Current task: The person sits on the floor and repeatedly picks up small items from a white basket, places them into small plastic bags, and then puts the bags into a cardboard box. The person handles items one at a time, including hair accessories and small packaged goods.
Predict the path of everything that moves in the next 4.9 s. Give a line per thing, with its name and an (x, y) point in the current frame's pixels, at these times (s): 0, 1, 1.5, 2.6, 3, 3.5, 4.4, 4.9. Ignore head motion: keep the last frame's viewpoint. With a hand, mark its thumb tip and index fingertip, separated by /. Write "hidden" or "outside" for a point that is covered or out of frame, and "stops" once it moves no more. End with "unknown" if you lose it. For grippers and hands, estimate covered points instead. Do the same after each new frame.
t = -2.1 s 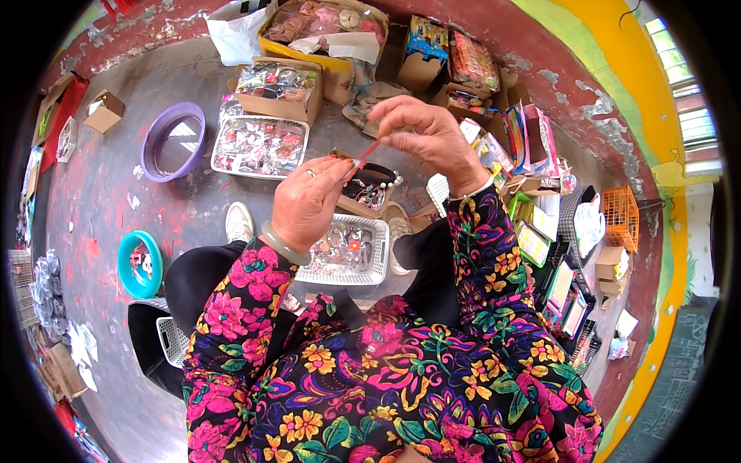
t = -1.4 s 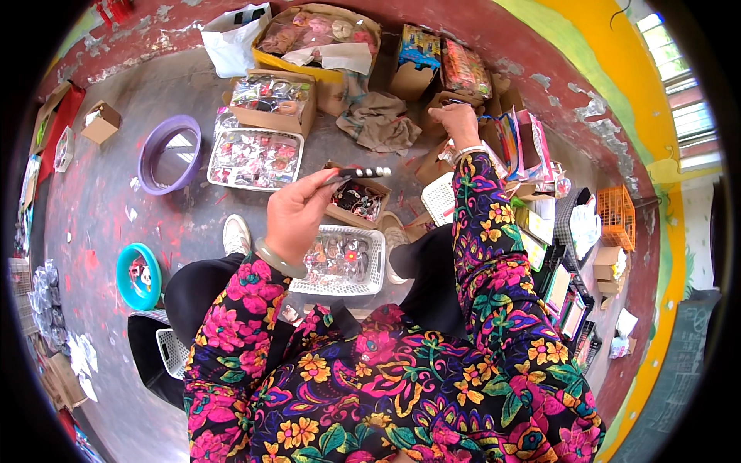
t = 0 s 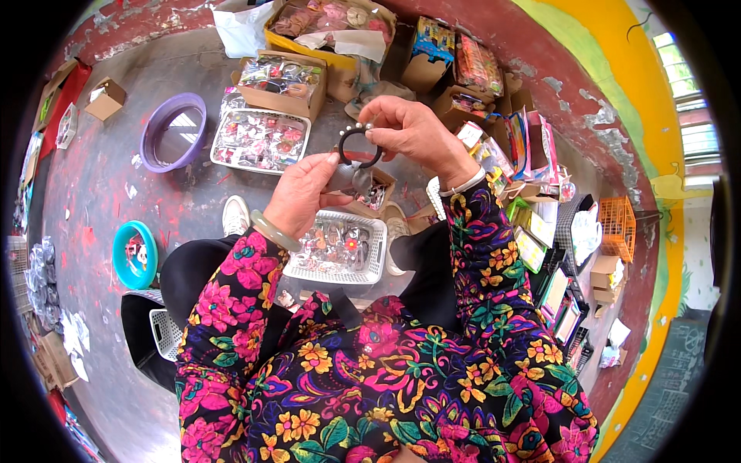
black hair tie with pearl beads: (360, 147) (378, 174) (373, 189) (365, 183) (365, 186) (365, 187) (349, 180) (343, 168)
small clear plastic bag: (353, 181) (355, 201) (355, 212) (351, 210) (351, 209) (352, 209) (353, 196) (350, 187)
left hand: (333, 159)/(350, 158) (343, 173)/(359, 181) (352, 182)/(362, 192) (344, 167)/(356, 177) (342, 170)/(357, 179) (345, 171)/(358, 180) (331, 156)/(349, 157) (319, 151)/(339, 149)
right hand: (371, 139)/(360, 122) (389, 182)/(377, 169) (383, 192)/(368, 184) (389, 188)/(361, 160) (383, 183)/(363, 164) (375, 177)/(364, 168) (365, 163)/(355, 144) (368, 154)/(364, 151)

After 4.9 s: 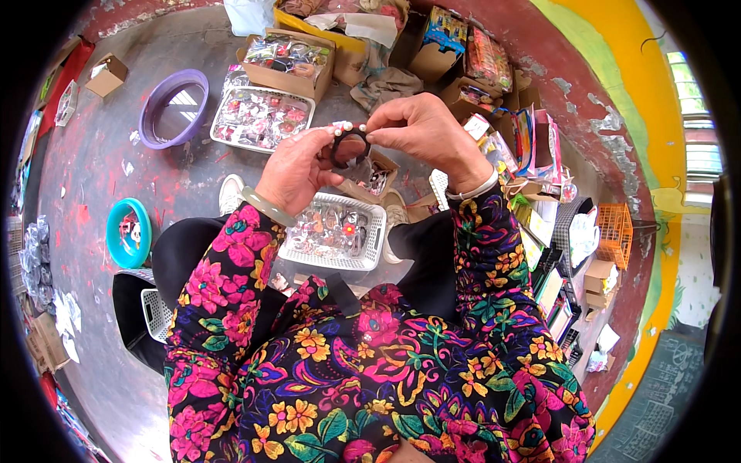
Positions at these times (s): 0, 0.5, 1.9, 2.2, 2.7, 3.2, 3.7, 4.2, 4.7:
small clear plastic bag: (355, 168) (353, 168) (353, 167) (354, 167) (348, 154) stops
right hand: (377, 135)/(372, 132) (376, 146)/(374, 139) (363, 144)/(355, 139) (365, 150)/(348, 148) (380, 124)/(358, 119) (374, 132)/(351, 125) (370, 144)/(346, 135) (365, 137)/(351, 124) (355, 140)/(344, 131)

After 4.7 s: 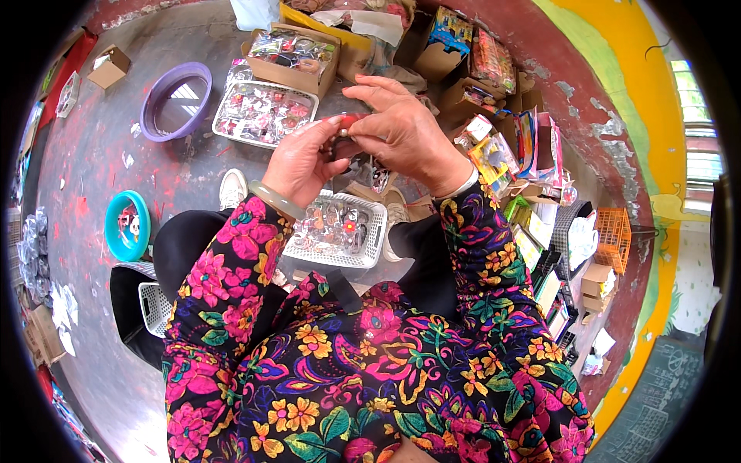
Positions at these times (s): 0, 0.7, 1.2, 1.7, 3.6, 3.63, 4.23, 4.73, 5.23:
black hair tie with pearl beads: (344, 146) (343, 149) (343, 144) (345, 147) (347, 120) (347, 120) (347, 122) (347, 128) (351, 133)
small clear plastic bag: (352, 153) (351, 152) (354, 157) (354, 154) (347, 125) (347, 125) (347, 129) stops
red adhesive backing strip: (350, 119) (338, 122) (341, 117) (340, 114) (337, 98) (337, 98) (337, 102) (341, 102) (342, 105)
right hand: (362, 135)/(352, 126) (362, 134)/(355, 126) (360, 137)/(350, 125) (357, 129)/(350, 125) (361, 121)/(356, 102) (362, 121)/(356, 103) (361, 124)/(355, 109) (362, 128)/(356, 117) (359, 131)/(351, 117)

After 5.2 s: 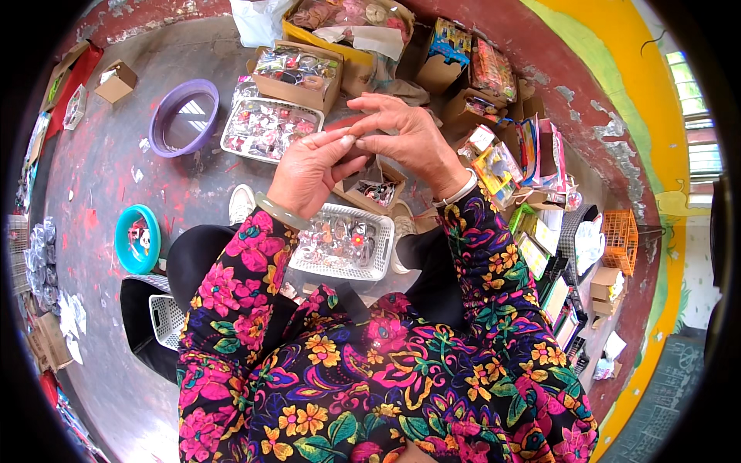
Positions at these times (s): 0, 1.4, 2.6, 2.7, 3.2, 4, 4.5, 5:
black hair tie with pearl beads: (354, 149) (352, 147) (347, 151) (347, 152) (347, 155) (347, 161) (342, 160) (341, 158)
small clear plastic bag: (352, 150) (352, 153) (348, 157) (348, 157) (347, 159) stops
left hand: (346, 138)/(360, 129) (337, 134)/(349, 125) (335, 134)/(345, 128) (334, 133)/(343, 128) (334, 133)/(343, 128) (333, 140)/(338, 136) (330, 141)/(338, 133) (329, 139)/(331, 136)
right hand: (362, 147)/(354, 134) (354, 135)/(349, 122) (354, 132)/(352, 129) (353, 133)/(352, 131) (354, 130)/(351, 130) (353, 135)/(350, 136) stops

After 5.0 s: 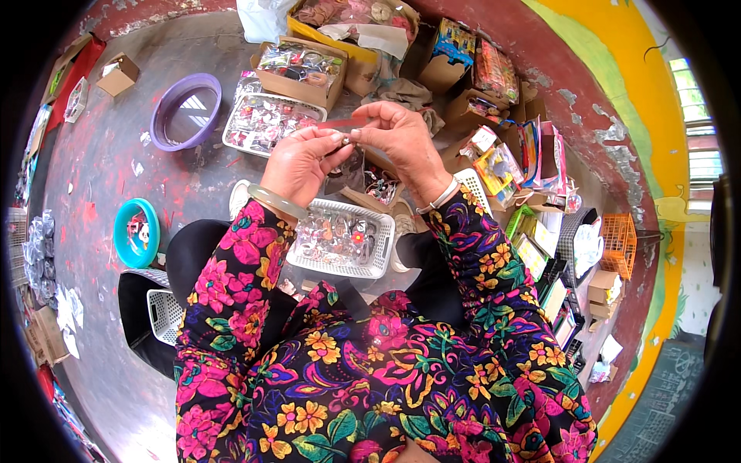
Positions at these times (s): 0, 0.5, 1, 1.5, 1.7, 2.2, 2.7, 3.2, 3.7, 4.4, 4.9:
black hair tie with pearl beads: (344, 154) hidden hidden hidden hidden hidden (360, 166) hidden hidden (381, 171) (364, 177)
small clear plastic bag: (345, 156) (340, 173) hidden hidden hidden hidden (361, 164) (372, 157) (374, 173) (377, 175) (360, 183)
red adhesive backing strip: (345, 123) hidden hidden hidden hidden hidden (369, 147) (376, 151) (425, 158) (484, 170) (479, 282)
left hand: (333, 135)/(335, 132) (344, 141)/(353, 138) (348, 147)/(355, 147) (352, 154)/(354, 152) (352, 154)/(352, 153) (348, 153)/(350, 151) (361, 155)/(366, 153) (375, 161)/(380, 158) (373, 171)/(379, 162) (371, 157)/(377, 157) (360, 162)/(367, 162)
right hand: (357, 133)/(355, 117) (346, 142)/(343, 138) (350, 147)/(354, 147) (354, 155)/(357, 155) (351, 153)/(352, 153) (351, 152)/(353, 152) (418, 125)/(415, 127) (378, 159)/(382, 154) (386, 163)/(387, 160) (505, 163)/(500, 158) (489, 291)/(488, 289)

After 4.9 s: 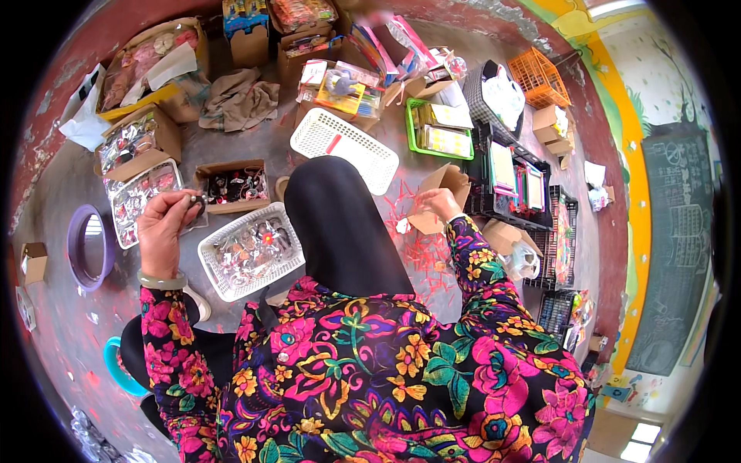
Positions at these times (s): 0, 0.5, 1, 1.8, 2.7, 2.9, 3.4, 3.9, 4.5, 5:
black hair tie with pearl beads: (193, 207) (197, 207) (196, 210) (200, 206) (196, 208) (200, 206) (187, 201) (180, 201) (188, 206) (186, 212)
small clear plastic bag: (195, 214) (197, 214) (196, 216) (199, 212) (196, 215) (199, 212) (190, 207) (181, 201) (195, 211) (191, 217)
red adhesive backing strip: (404, 199) (406, 214) (408, 215) (406, 217) hidden hidden hidden hidden hidden hidden
left hand: (182, 199)/(188, 194) (186, 198)/(191, 194) (186, 200)/(191, 197) (189, 199)/(194, 196) (188, 200)/(194, 196) (191, 200)/(195, 196) (173, 194)/(178, 189) (163, 196)/(166, 188) (168, 198)/(176, 190) (158, 205)/(170, 194)
right hand: (420, 201)/(418, 200) (419, 201)/(420, 217) (421, 198)/(414, 201) (410, 218)/(408, 206) (430, 165)/(417, 169) (428, 182)/(419, 188) (332, 103)/(329, 109) (174, 183)/(174, 183) (181, 181)/(177, 180) (184, 188)/(175, 188)

